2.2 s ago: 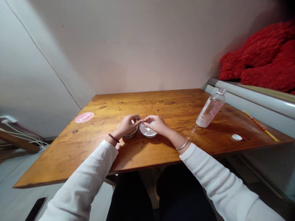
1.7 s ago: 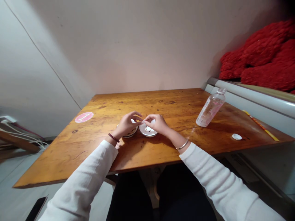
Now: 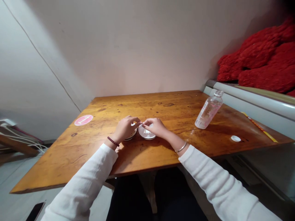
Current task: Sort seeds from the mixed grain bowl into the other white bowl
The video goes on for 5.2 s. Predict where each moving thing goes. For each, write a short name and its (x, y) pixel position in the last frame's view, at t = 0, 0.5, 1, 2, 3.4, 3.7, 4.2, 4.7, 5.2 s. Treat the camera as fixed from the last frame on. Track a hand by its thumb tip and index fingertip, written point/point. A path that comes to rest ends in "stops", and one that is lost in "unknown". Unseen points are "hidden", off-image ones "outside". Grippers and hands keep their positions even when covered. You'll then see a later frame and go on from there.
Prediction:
left hand: (141, 123)/(140, 123) (133, 129)/(132, 129) (132, 128)/(130, 130) (136, 128)/(133, 127) (146, 140)/(142, 142) (135, 204)/(135, 202) (130, 177)/(127, 171) unknown
right hand: (143, 126)/(143, 126) (144, 123)/(144, 124) (144, 124)/(144, 125) (144, 125)/(144, 124) (145, 126)/(145, 126) (146, 125)/(146, 125) (148, 120)/(147, 121) stops

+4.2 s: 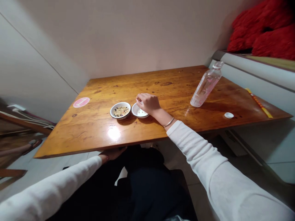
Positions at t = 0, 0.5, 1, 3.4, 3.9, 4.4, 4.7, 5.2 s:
right hand: (138, 100)/(138, 101) (138, 100)/(139, 101) (139, 100)/(139, 101) (136, 105)/(137, 105) (139, 106)/(138, 106) (144, 97)/(143, 100) (146, 96)/(142, 101) (148, 95)/(147, 99)

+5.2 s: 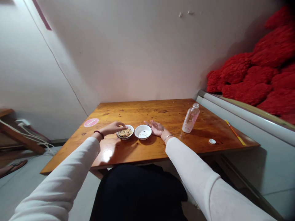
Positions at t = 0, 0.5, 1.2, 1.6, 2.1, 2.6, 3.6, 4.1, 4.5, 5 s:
left hand: (127, 129)/(126, 130) (128, 132)/(127, 131) (124, 117)/(130, 120) (129, 122)/(129, 121) (128, 122)/(128, 121) (125, 121)/(124, 123) (129, 130)/(127, 132) (129, 129)/(127, 131) (131, 127)/(130, 129) (134, 127)/(134, 126)
right hand: (151, 121)/(150, 123) (148, 120)/(144, 122) (147, 120)/(146, 122) (143, 124)/(141, 125) (143, 123)/(141, 124) (143, 123)/(141, 124) (141, 123)/(142, 124) (140, 127)/(141, 127) (141, 126)/(141, 127) (140, 124)/(139, 125)

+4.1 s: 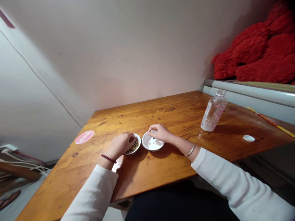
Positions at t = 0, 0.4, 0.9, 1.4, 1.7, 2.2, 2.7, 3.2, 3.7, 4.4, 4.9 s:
left hand: (135, 139)/(132, 142) (136, 136)/(136, 138) (141, 135)/(141, 134) (144, 138)/(142, 131) (144, 138)/(142, 131) (144, 137)/(143, 133) (142, 136)/(143, 136) (143, 136)/(142, 136) (133, 137)/(130, 141) (135, 138)/(132, 141) (139, 137)/(139, 137)
right hand: (149, 134)/(149, 134) (149, 133)/(149, 133) (147, 131)/(147, 131) (147, 137)/(145, 136) (147, 138)/(145, 137) (145, 140)/(145, 136) (145, 140)/(145, 135) (146, 137)/(144, 136) stops

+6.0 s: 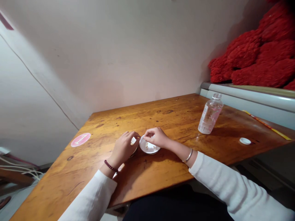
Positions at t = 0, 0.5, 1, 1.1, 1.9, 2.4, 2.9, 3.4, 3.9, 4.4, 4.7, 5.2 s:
left hand: (139, 139)/(138, 138) (139, 139)/(139, 138) (139, 139)/(140, 138) (139, 139)/(140, 138) (139, 139)/(140, 139) (139, 139)/(141, 139) (139, 139)/(141, 139) (131, 136)/(128, 140) (134, 142)/(132, 145) (135, 139)/(134, 140) (140, 138)/(139, 138) (140, 139)/(139, 137)

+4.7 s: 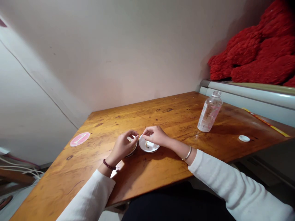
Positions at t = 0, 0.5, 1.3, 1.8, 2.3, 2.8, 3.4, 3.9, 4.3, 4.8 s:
left hand: (138, 137)/(138, 137) (139, 138)/(138, 136) (140, 138)/(138, 135) (139, 138)/(139, 134) (132, 136)/(129, 139) (135, 143)/(133, 145) (134, 143)/(131, 146) (133, 139)/(132, 140) (139, 139)/(140, 138) (139, 138)/(139, 138)

